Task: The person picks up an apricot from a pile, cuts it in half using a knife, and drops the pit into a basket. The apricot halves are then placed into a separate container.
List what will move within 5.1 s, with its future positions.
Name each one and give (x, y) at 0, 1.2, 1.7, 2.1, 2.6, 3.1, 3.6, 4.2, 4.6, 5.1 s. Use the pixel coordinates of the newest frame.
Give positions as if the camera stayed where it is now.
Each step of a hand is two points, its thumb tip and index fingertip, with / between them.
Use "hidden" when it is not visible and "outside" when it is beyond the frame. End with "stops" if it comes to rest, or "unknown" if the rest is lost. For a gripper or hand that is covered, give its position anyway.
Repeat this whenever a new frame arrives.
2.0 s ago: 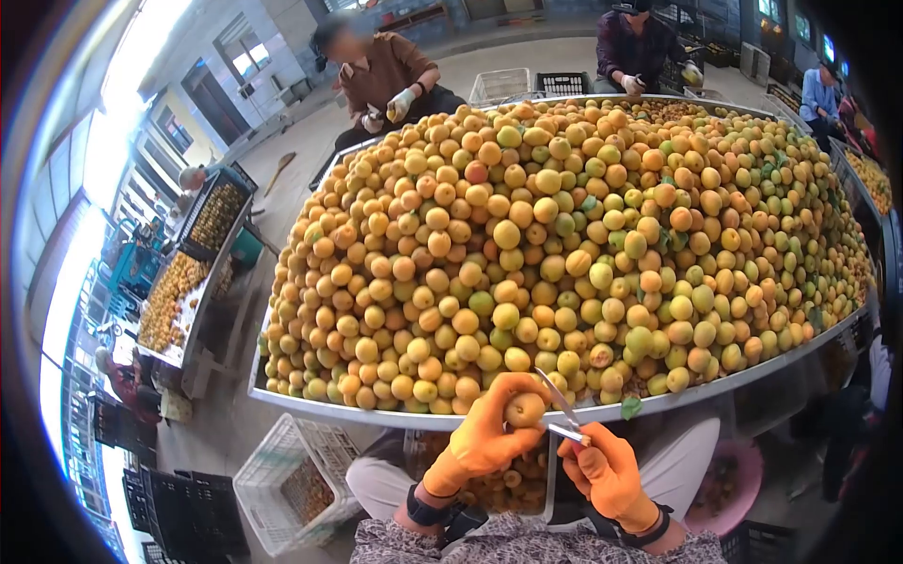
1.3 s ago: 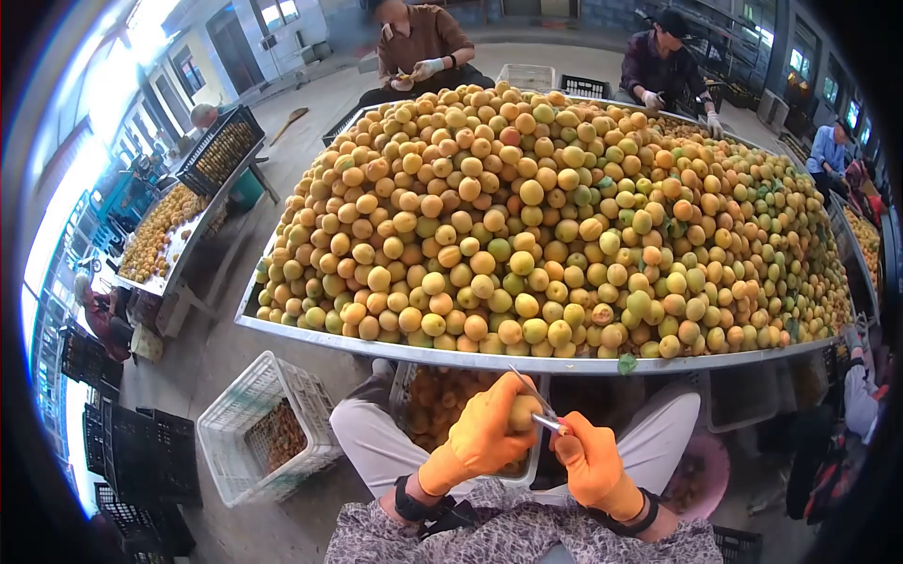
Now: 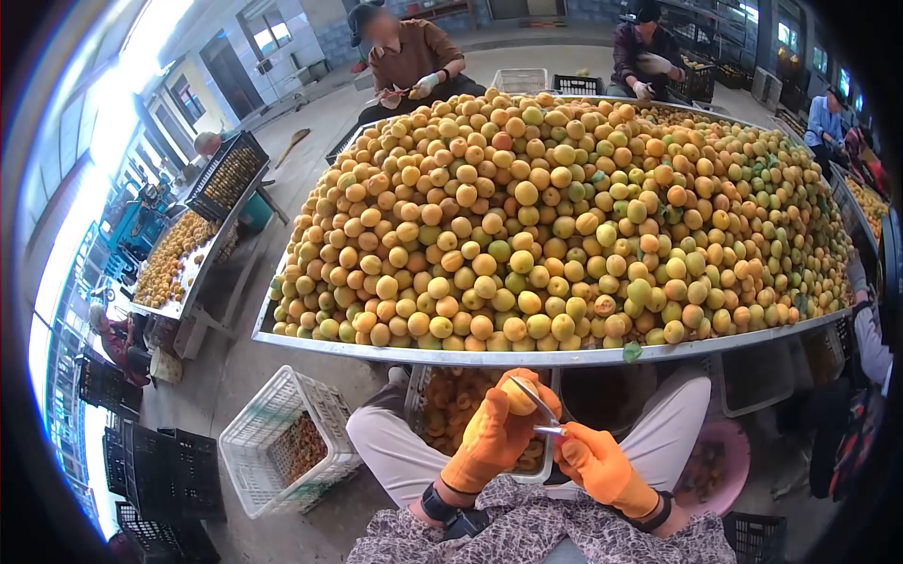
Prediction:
curved knife with red handle: (549, 423) (565, 442) (618, 439) (638, 437) (647, 435) (645, 398) (618, 400) (668, 353) (654, 353) (656, 359)
orange-yellow apricot: (519, 396) (538, 423) (608, 413) (638, 406) (641, 404) (619, 396) (608, 412) (641, 392) (627, 397) (638, 395)
left hand: (488, 395)/(537, 379) (533, 440)/(562, 407) (621, 430)/(628, 403) (653, 428)/(661, 392) (655, 439)/(656, 392) (616, 379)/(639, 368) (620, 415)/(620, 383) (560, 363)/(592, 391) (509, 391)/(494, 394) (636, 375)/(640, 380)
right hand: (565, 443)/(560, 459) (560, 455)/(562, 455) (616, 448)/(607, 452) (638, 444)/(625, 449) (646, 444)/(639, 448) (625, 427)/(643, 381) (598, 425)/(609, 394) (657, 391)/(627, 375) (633, 404)/(619, 378) (633, 400)/(634, 384)

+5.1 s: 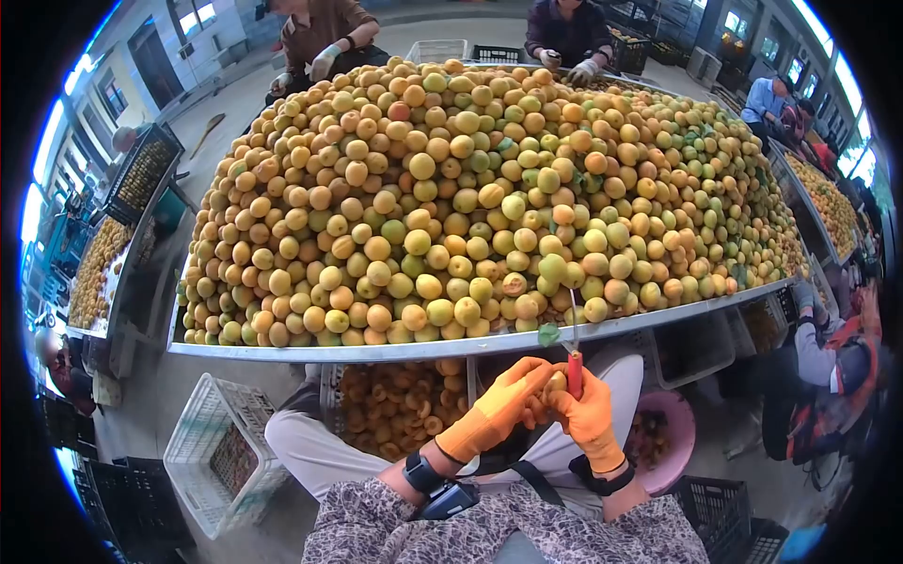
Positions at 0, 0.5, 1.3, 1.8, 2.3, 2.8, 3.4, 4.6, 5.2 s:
curved knife with red handle: (574, 347) (565, 360) (537, 316) (500, 356) (482, 393) (491, 407) (605, 357) (534, 413) (551, 435)
yellow apricot: (413, 317) (413, 317) (410, 317) (423, 338) (467, 391) (477, 404) (491, 354) (519, 387) (533, 416)
left hand: (551, 368)/(558, 370) (563, 381)/(560, 379) (420, 339)/(411, 312) (411, 347)/(426, 310) (479, 414)/(472, 371) (491, 423)/(479, 388) (496, 358)/(508, 337) (481, 376)/(541, 373) (529, 435)/(554, 396)
right hand: (551, 393)/(551, 374) (556, 402)/(557, 381) (510, 345)/(509, 326) (511, 383)/(500, 387) (498, 418)/(488, 424) (496, 429)/(503, 431) (604, 386)/(592, 406) (537, 432)/(536, 420) (549, 447)/(545, 445)

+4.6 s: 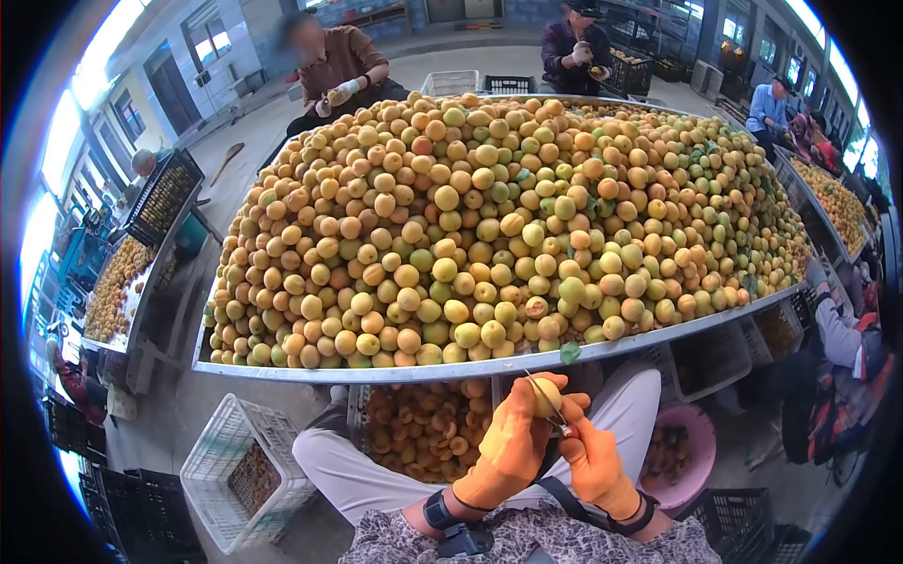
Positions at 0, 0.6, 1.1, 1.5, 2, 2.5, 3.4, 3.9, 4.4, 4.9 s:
curved knife with red handle: (559, 420) (575, 440) (578, 444) (584, 447) (570, 429) (536, 403) (581, 365) (592, 351) (483, 409) (451, 438)
yellow apricot: (545, 398) (557, 421) (552, 423) (563, 425) (539, 405) (551, 402) (570, 398) (516, 399) (390, 442) (449, 452)
left hand: (511, 384)/(565, 383) (557, 432)/(577, 401) (568, 449)/(571, 396) (576, 459)/(581, 401) (547, 428)/(552, 379) (511, 392)/(550, 387) (575, 384)/(571, 360) (495, 365)/(528, 381) (364, 411)/(400, 431) (433, 416)/(462, 439)
right hand: (563, 436)/(561, 428) (573, 450)/(570, 451) (572, 456)/(568, 459) (576, 456)/(569, 453) (575, 444)/(584, 448) (550, 437)/(553, 386) (568, 397)/(563, 383) (587, 380)/(549, 383) (451, 442)/(450, 414) (454, 466)/(444, 430)

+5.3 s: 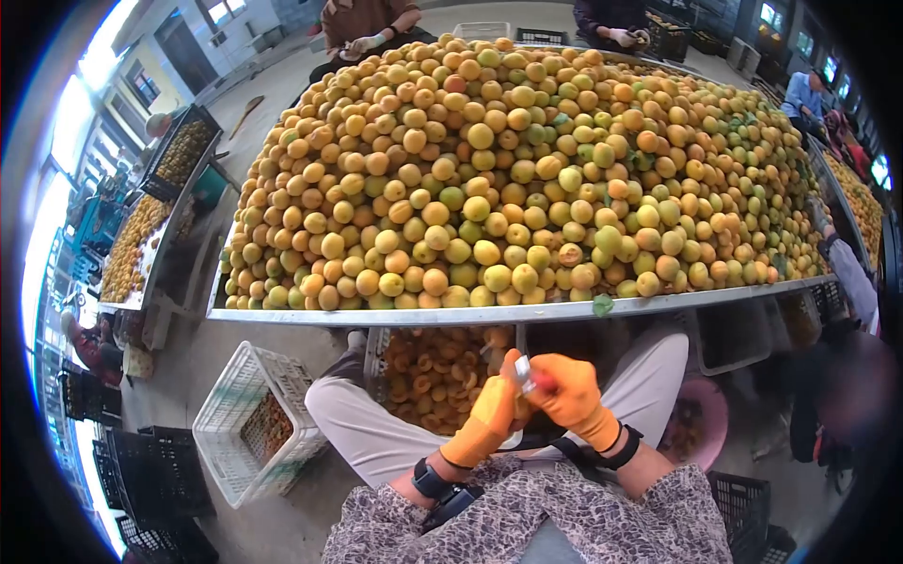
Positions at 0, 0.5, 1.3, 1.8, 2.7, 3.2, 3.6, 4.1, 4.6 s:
curved knife with red handle: (526, 375) (647, 320) (609, 332) (582, 297) (583, 310) (591, 297) (719, 270) (728, 151) (485, 125)
left hand: (516, 370)/(538, 387) (413, 342)/(404, 335) (455, 217)/(432, 199) (448, 218)/(438, 185) (482, 290)/(471, 256) (447, 213)/(436, 190) (407, 108)/(392, 81) (436, 95)/(422, 79) (320, 124)/(305, 116)
right hand: (525, 383)/(530, 370) (637, 334)/(639, 313) (597, 355)/(590, 345) (590, 322)/(578, 331) (591, 335)/(580, 347) (599, 319)/(587, 333) (720, 284)/(708, 290) (726, 160)/(713, 169) (485, 139)/(481, 153)

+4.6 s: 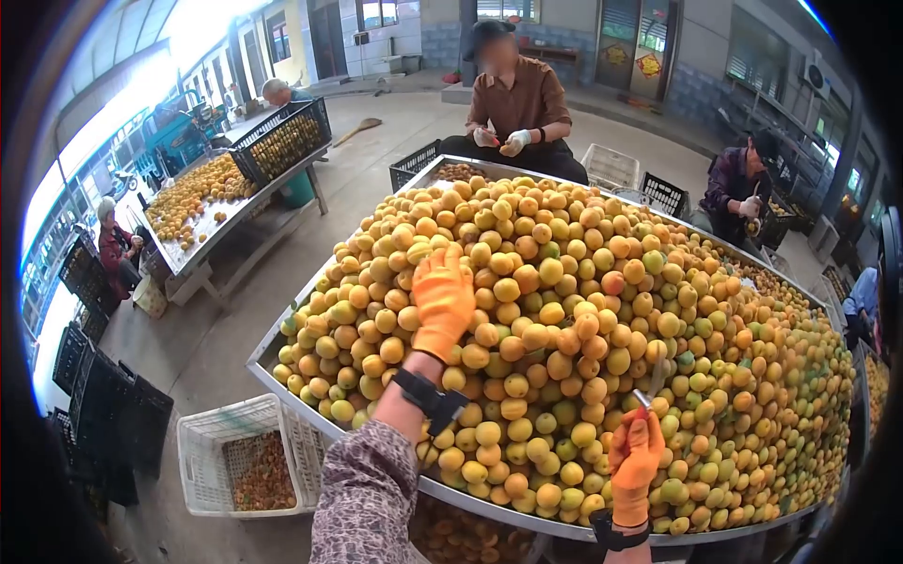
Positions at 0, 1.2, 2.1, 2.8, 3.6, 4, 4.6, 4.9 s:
curved knife with red handle: (648, 398) outside outside outside outside outside outside outside
left hand: (469, 270)/(456, 251) outside/(573, 556) outside outside outside outside outside outside
right hand: (644, 416)/(630, 421) outside outside outside outside outside outside outside

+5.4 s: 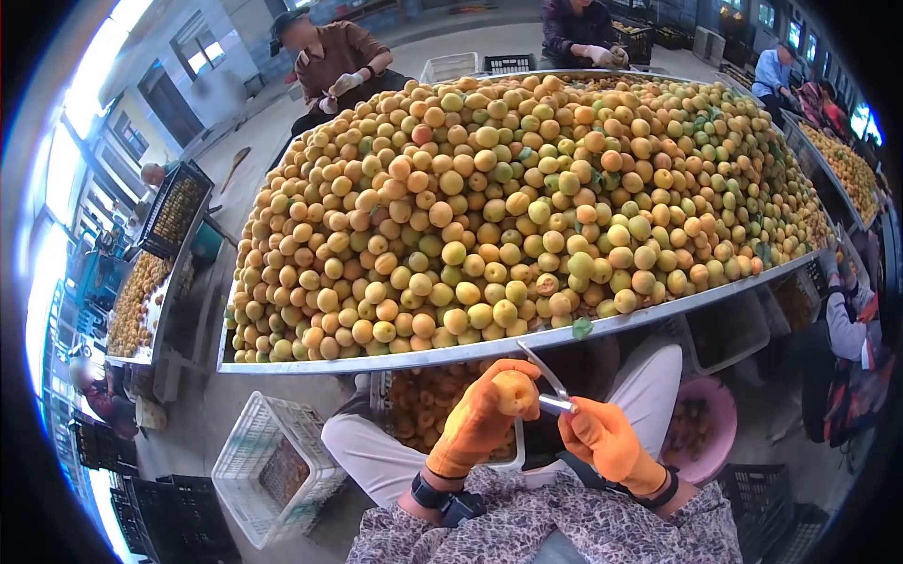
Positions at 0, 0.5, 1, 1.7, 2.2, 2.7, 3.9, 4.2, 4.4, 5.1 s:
curved knife with red handle: (557, 396) (529, 419) (563, 445) (586, 444) (577, 434) (585, 437) (521, 400) (555, 361) (587, 323) (523, 346)
blemished orange apricot: (515, 393) (497, 399) (524, 431) (556, 430) (541, 420) (546, 426) (519, 411) (536, 389) (560, 371) (514, 396)
left hand: (485, 384)/(533, 371) (496, 410)/(524, 380) (515, 454)/(548, 402) (567, 469)/(575, 407) (555, 454)/(565, 391) (555, 460)/(556, 394) (530, 404)/(537, 376) (524, 377)/(533, 355) (519, 370)/(522, 351) (477, 418)/(466, 382)
right hand: (574, 412)/(563, 438) (545, 440)/(552, 453) (557, 455)/(550, 446) (582, 440)/(552, 433) (579, 438)/(559, 437) (578, 440)/(576, 441) (519, 428)/(514, 377) (528, 416)/(531, 374) (592, 360)/(545, 359) (524, 381)/(500, 391)

